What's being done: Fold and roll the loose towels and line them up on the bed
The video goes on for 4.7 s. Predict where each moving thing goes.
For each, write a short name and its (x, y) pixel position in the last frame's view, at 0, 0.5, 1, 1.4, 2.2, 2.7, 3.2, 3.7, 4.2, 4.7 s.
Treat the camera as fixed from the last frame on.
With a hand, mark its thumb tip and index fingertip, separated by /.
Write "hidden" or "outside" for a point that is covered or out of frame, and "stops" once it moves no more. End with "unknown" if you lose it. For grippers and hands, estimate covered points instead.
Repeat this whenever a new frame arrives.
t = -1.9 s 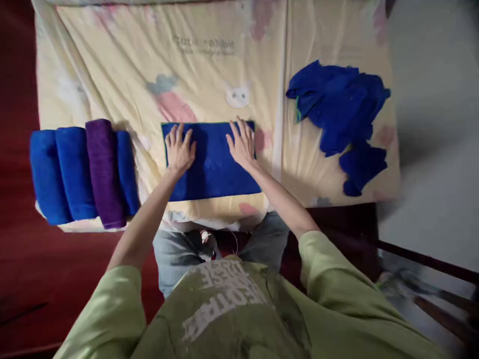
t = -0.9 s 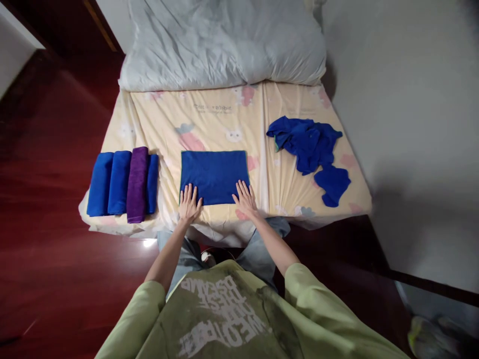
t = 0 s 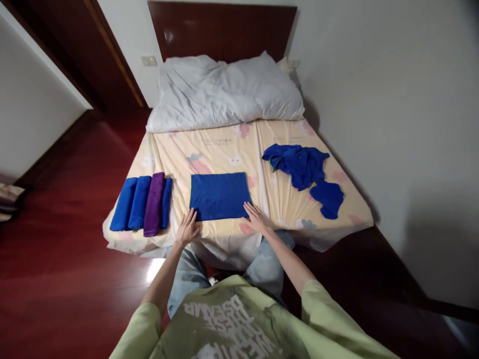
left hand: (198, 225)/(197, 211) (189, 220)/(197, 211) (186, 235)/(196, 224) (187, 235)/(196, 226) (189, 226)/(190, 223) (187, 226)/(187, 225) (187, 224)/(187, 227) (187, 223)/(187, 227) (188, 222)/(188, 225) (187, 222)/(188, 223)
right hand: (244, 217)/(241, 205) (252, 216)/(243, 210) (256, 228)/(247, 223) (257, 229)/(248, 223) (257, 224)/(253, 220) (255, 221)/(254, 220) (253, 214)/(254, 218) (253, 212)/(252, 213) stops

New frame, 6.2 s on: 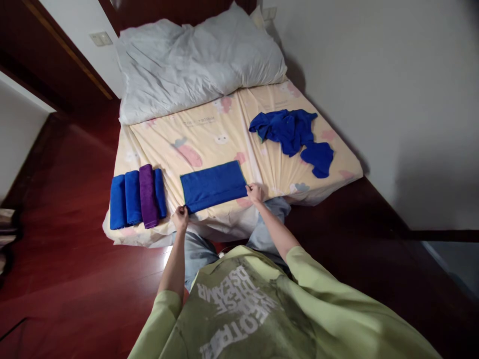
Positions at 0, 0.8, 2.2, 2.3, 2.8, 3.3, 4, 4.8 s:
left hand: (185, 207)/(186, 208) (188, 211)/(193, 206) (184, 218)/(187, 213) (184, 215)/(186, 213) (183, 211)/(184, 212) (183, 210)/(185, 212) (184, 210)/(185, 210) (189, 216)/(193, 207)
right hand: (247, 186)/(247, 188) (249, 194)/(241, 191) (252, 197)/(247, 194) (250, 194)/(248, 194) (248, 189)/(248, 193) (248, 189)/(248, 194) (248, 190)/(248, 192) (247, 196)/(240, 191)

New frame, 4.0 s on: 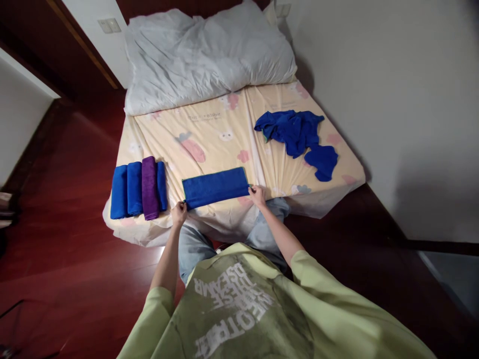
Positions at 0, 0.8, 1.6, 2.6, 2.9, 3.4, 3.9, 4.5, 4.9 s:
blue towel with green trim: (216, 187) (215, 189) (216, 198) (215, 195) stops
left hand: (185, 204)/(185, 204) (189, 210)/(194, 202) (186, 220)/(193, 211) (184, 206)/(185, 211) (185, 205)/(184, 210) (184, 205)/(185, 208) (185, 206)/(185, 207) (186, 208)/(186, 203) (191, 213)/(193, 201)
right hand: (249, 188)/(249, 190) (248, 194)/(241, 189) (252, 205)/(245, 201) (245, 188)/(251, 195) (245, 189)/(250, 194) (245, 189)/(249, 194) (246, 190)/(250, 189) (248, 192)/(248, 191) (248, 198)/(242, 190)

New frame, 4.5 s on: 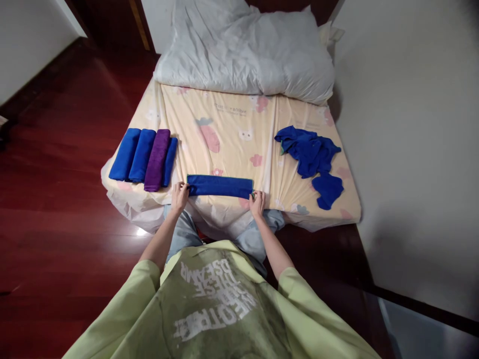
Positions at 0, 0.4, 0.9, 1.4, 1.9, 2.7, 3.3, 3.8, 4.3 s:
blue towel with green trim: (220, 186) (220, 186) (219, 192) (218, 189) (218, 185) (219, 185) (213, 199) (153, 168) (129, 155)
left hand: (188, 190)/(189, 185) (191, 197)/(197, 186) (184, 198)/(193, 193) (185, 189)/(187, 185) (186, 181)/(185, 178) (190, 188)/(195, 184) (183, 223)/(189, 218) (136, 207)/(137, 197) (121, 186)/(123, 177)
right hand: (252, 195)/(252, 193) (250, 200)/(247, 191) (252, 204)/(245, 197) (251, 193)/(250, 191) (249, 187)/(250, 189) (246, 193)/(242, 189) (241, 183)/(235, 183) (174, 136)/(170, 137) (139, 125)/(135, 127)

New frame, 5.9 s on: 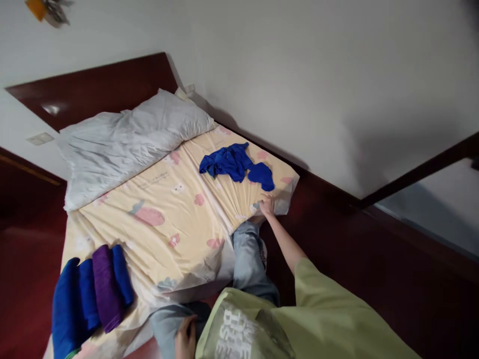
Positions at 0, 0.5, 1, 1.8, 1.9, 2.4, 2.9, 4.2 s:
blue towel: (260, 175) (266, 179) (254, 170) (208, 237) (207, 236) (197, 259) (194, 265) (141, 358)
left hand: (193, 322)/(201, 319) (185, 338)/(193, 333) (188, 332)/(196, 333) (158, 313)/(159, 303) (156, 326)/(158, 314) outside/(129, 349) outside/(140, 351) outside
right hand: (262, 200)/(258, 197) (262, 195)/(264, 195) (255, 177)/(251, 166) (150, 321)/(133, 324) (150, 326)/(129, 339) (140, 334)/(131, 343) outside (188, 271)/(182, 277)

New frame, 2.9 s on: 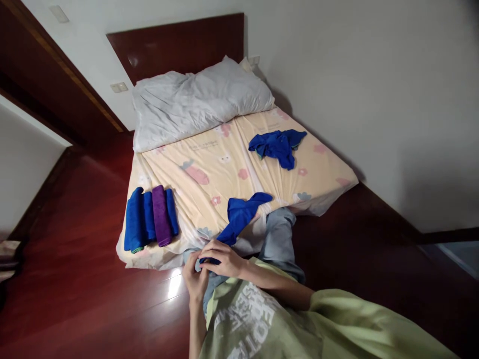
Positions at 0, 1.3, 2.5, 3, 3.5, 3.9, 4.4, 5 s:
blue towel: (237, 219) (199, 260) (120, 288) (130, 291) (207, 219) (238, 195) (244, 200) (244, 189)
left hand: (204, 261)/(206, 255) (139, 282)/(131, 305) unknown
right hand: (200, 266)/(197, 258) (245, 217)/(239, 220) (245, 259)/(238, 258) (249, 238)/(249, 242) (304, 174)/(303, 173) (326, 159)/(330, 159) (331, 157)/(335, 156) (320, 149)/(322, 148)

